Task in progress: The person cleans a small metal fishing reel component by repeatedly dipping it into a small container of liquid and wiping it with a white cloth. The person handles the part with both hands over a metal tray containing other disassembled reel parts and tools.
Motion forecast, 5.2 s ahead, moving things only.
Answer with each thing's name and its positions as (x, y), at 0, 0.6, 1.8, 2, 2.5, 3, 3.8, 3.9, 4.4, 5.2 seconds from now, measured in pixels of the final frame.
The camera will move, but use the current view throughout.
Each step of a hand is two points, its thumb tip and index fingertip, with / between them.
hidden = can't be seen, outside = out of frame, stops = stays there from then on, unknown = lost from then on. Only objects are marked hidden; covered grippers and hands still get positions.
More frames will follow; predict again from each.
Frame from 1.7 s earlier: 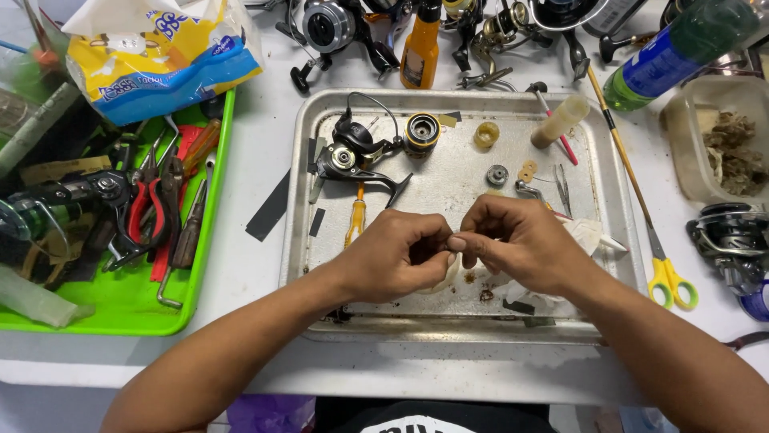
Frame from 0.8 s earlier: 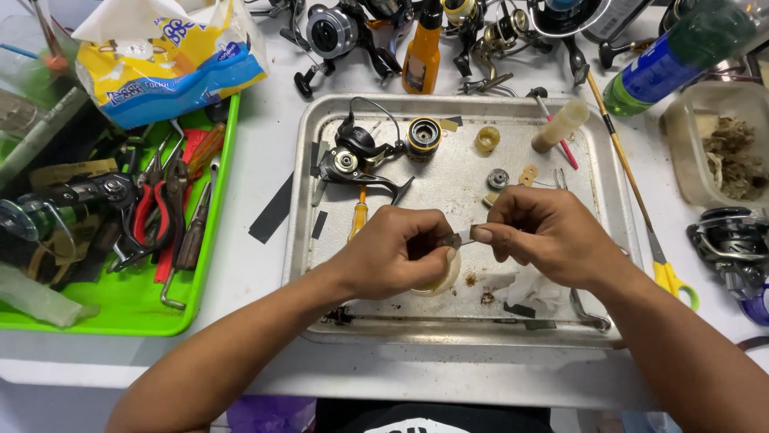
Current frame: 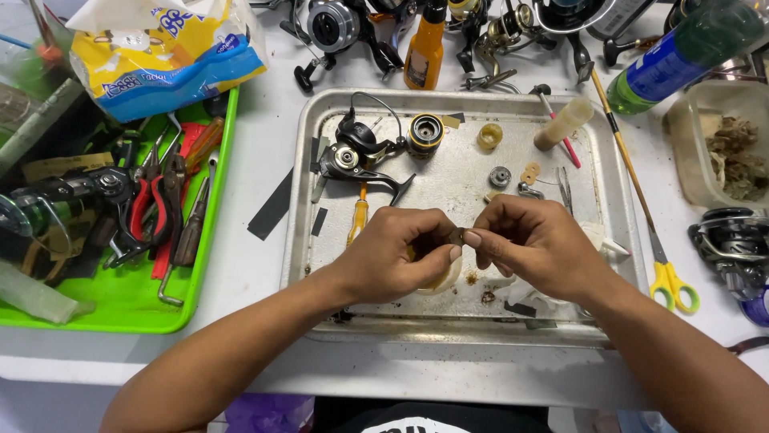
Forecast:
left hand: (454, 248)/(452, 252) (455, 255)/(452, 266) (449, 250)/(450, 260) (451, 251)/(451, 260) (449, 250)/(452, 260) (452, 253)/(453, 263) (452, 251)/(452, 261) (453, 251)/(452, 260) (446, 245)/(450, 255) (442, 245)/(443, 268)
right hand: (469, 239)/(472, 246) (463, 245)/(481, 251) (460, 241)/(481, 254) (458, 241)/(481, 255) (459, 241)/(482, 253) (459, 242)/(482, 254) (464, 242)/(488, 253) (464, 242)/(487, 255) (475, 234)/(496, 248) (459, 252)/(469, 265)

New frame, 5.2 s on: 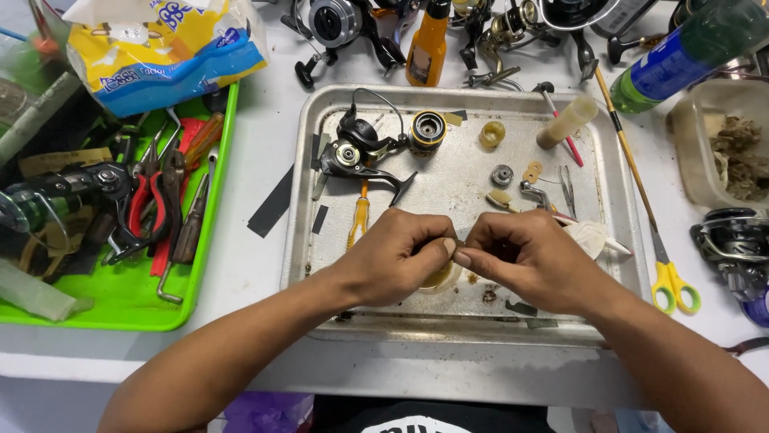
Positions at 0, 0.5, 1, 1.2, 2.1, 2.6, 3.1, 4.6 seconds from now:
small metal reel part: (458, 245) (457, 248) (459, 249) (458, 249) (457, 244) (455, 228) (453, 236) (452, 239)
left hand: (444, 245)/(445, 268) (447, 242)/(446, 267) (447, 240)/(441, 269) (448, 241)/(439, 269) (447, 236)/(435, 261) (445, 217)/(438, 244) (440, 227)/(436, 253) (444, 228)/(437, 254)
right hand: (461, 252)/(471, 265) (463, 254)/(473, 264) (465, 255)/(473, 262) (464, 254)/(477, 260) (457, 255)/(472, 258) (456, 233)/(468, 241) (455, 243)/(469, 251) (456, 246)/(470, 251)

